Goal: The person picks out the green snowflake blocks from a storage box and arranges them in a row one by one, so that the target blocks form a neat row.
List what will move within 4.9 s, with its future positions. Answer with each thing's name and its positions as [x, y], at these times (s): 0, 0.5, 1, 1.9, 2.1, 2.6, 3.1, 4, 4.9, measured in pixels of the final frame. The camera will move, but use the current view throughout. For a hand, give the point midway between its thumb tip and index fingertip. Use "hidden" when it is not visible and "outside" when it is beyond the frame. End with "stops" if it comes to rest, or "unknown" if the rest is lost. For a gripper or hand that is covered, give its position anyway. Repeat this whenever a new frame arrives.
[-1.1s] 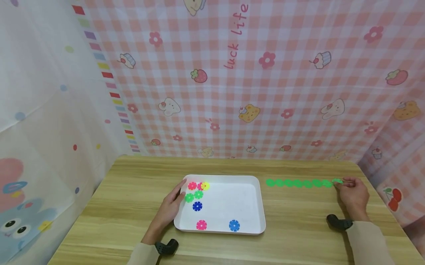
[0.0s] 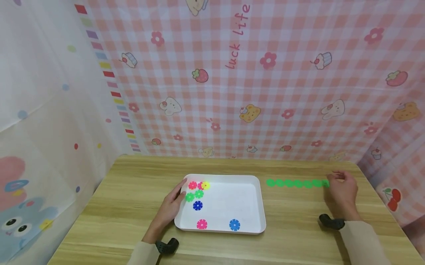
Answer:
green snowflake block: [199, 194] [199, 194] [199, 194] [199, 194] [199, 194] [200, 195] [201, 195] [205, 192] [222, 184]
right hand: [324, 171] [278, 164] [228, 177] [197, 191] [197, 192] [199, 192] [200, 193] [204, 189] [220, 182]

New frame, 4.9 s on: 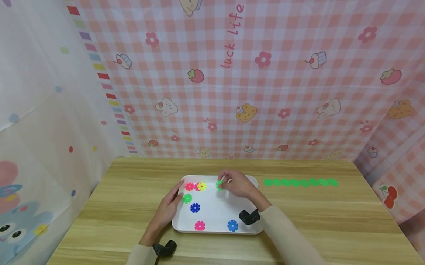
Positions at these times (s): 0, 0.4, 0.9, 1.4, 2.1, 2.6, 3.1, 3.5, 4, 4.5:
green snowflake block: [219, 185] [232, 181] [252, 178] [281, 179] [323, 178] [342, 178] [344, 181] stops
right hand: [218, 182] [229, 177] [250, 176] [278, 173] [317, 173] [335, 174] [338, 178] stops

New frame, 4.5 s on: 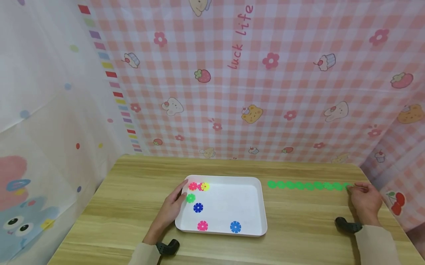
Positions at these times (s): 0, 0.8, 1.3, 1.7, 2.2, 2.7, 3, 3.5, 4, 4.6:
right hand: [345, 184] [295, 166] [248, 175] [216, 184] [198, 191] [192, 194] [190, 194] [191, 195] stops

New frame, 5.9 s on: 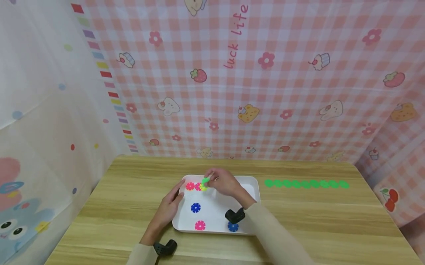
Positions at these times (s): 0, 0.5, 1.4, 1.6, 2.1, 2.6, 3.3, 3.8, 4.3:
green snowflake block: [205, 181] [221, 175] [266, 169] [280, 169] [317, 171] [347, 177] [355, 182] [354, 183] hidden
right hand: [204, 179] [219, 173] [263, 164] [278, 165] [311, 167] [341, 174] [350, 179] [349, 179] unknown

